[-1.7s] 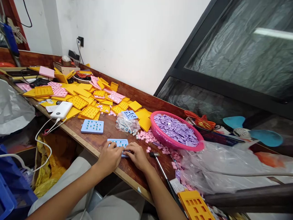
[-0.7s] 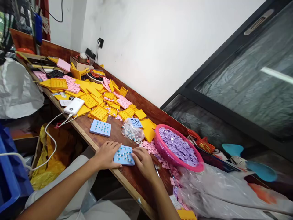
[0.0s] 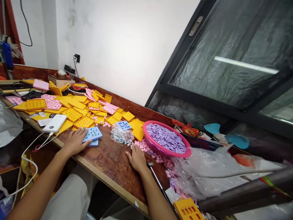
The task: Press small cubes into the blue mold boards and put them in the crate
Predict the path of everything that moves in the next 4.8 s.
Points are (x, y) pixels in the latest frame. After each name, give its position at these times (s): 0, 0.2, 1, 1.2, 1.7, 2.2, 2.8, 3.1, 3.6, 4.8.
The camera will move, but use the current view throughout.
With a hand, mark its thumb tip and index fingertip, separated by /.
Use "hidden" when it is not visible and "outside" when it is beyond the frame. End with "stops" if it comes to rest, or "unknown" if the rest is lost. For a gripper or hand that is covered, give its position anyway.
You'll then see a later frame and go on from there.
blue mold board: (124, 125) (124, 125) (119, 121) (118, 121) (117, 153) (114, 164) stops
left hand: (91, 140)/(90, 130) (105, 132)/(104, 123) unknown
right hand: (128, 152)/(132, 145) (128, 153)/(130, 146) (128, 156)/(133, 147) (130, 155)/(137, 148) (128, 153)/(135, 144) (129, 151)/(129, 145) (132, 152)/(129, 145) (130, 151)/(129, 149) (133, 149)/(130, 146) (125, 158)/(121, 155)

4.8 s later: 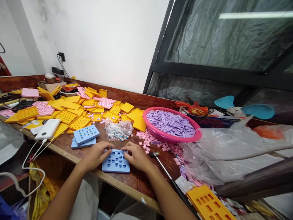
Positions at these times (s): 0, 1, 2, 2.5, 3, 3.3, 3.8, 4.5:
left hand: (111, 149)/(115, 147) (112, 152)/(115, 153) (111, 151)/(113, 152) (112, 160)/(113, 152) (111, 161)/(113, 158) (108, 156)/(110, 157) (111, 154)/(112, 150) (119, 145)/(121, 142)
right hand: (125, 153)/(120, 150) (121, 154)/(119, 153) (120, 154)/(119, 154) (112, 168)/(116, 156) (125, 145)/(123, 142) (126, 145)/(123, 143) (119, 150)/(117, 147) (134, 139)/(133, 138)

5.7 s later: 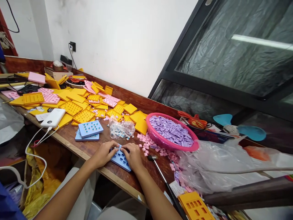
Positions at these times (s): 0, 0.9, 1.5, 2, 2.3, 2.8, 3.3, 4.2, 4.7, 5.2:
clear plastic bag of small cubes: (122, 129) (122, 129) (122, 129) (122, 129) (122, 129) (122, 129) (122, 129) (122, 129) (126, 129) (126, 124)
left hand: (118, 149)/(120, 148) (116, 148)/(116, 150) (116, 149)/(118, 150) (116, 149)/(118, 151) (117, 149)/(118, 150) (119, 147)/(119, 149) (118, 147)/(118, 150) (122, 162)/(118, 153) (123, 127)/(122, 125) (122, 124)/(126, 117)
right hand: (122, 148)/(121, 149) (120, 147)/(120, 149) (120, 150)/(119, 149) (122, 147)/(121, 149) (126, 136)/(127, 138) (127, 149)/(127, 150) (125, 152)/(128, 152) (127, 153)/(126, 154) (134, 145)/(132, 146) (131, 140)/(129, 139)

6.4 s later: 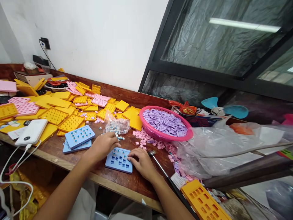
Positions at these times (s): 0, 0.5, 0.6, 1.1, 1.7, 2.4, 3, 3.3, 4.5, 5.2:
left hand: (119, 143)/(117, 145) (117, 157)/(114, 158) (116, 157)/(113, 158) (116, 157)/(114, 157) (115, 167)/(117, 157) (106, 141)/(108, 139) (111, 153)/(114, 150) (116, 164)/(118, 164) (114, 161)/(119, 164) (116, 163)/(117, 167)
right hand: (128, 157)/(128, 159) (128, 160)/(126, 160) (128, 164)/(125, 159) (118, 140)/(119, 139) (120, 158)/(119, 157) (125, 157)/(124, 157) (120, 165)/(120, 160) (122, 147)/(121, 149) (127, 160)/(125, 160) (126, 161)/(125, 162)

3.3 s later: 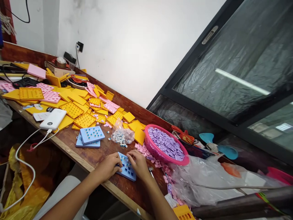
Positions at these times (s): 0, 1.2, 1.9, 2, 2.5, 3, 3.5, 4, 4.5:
left hand: (121, 168)/(123, 168) (119, 165)/(123, 169) (121, 167)/(121, 171) (121, 168)/(120, 171) (123, 181)/(124, 173) (111, 135)/(111, 136) (127, 164)/(125, 164) (124, 166)/(122, 165) (124, 167)/(120, 166)
right hand: (128, 154)/(126, 155) (130, 167)/(127, 167) (129, 168)/(127, 169) (128, 170)/(126, 169) (128, 148)/(129, 146) (138, 157)/(138, 156) (137, 174)/(135, 172) (134, 173)/(132, 174) (133, 173)/(131, 174)

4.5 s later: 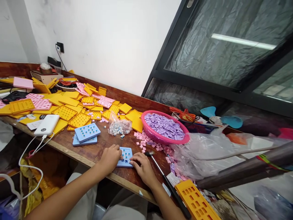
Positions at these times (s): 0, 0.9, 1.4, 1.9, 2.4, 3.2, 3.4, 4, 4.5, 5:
left hand: (122, 157)/(119, 157) (124, 164)/(121, 162) (107, 125)/(104, 124) (109, 127)/(109, 128) (124, 162)/(126, 161) (124, 161)/(125, 163) (124, 160)/(124, 162) (124, 163)/(124, 162) (120, 123)/(118, 117) (120, 122)/(117, 116)
right hand: (131, 160)/(130, 161) (123, 138)/(120, 135) (131, 148)/(131, 147) (130, 155)/(130, 153) (130, 162)/(126, 160) (127, 163)/(126, 163) (126, 161)/(126, 164) (129, 146)/(128, 143) (128, 129)/(129, 130) (132, 127)/(133, 125)

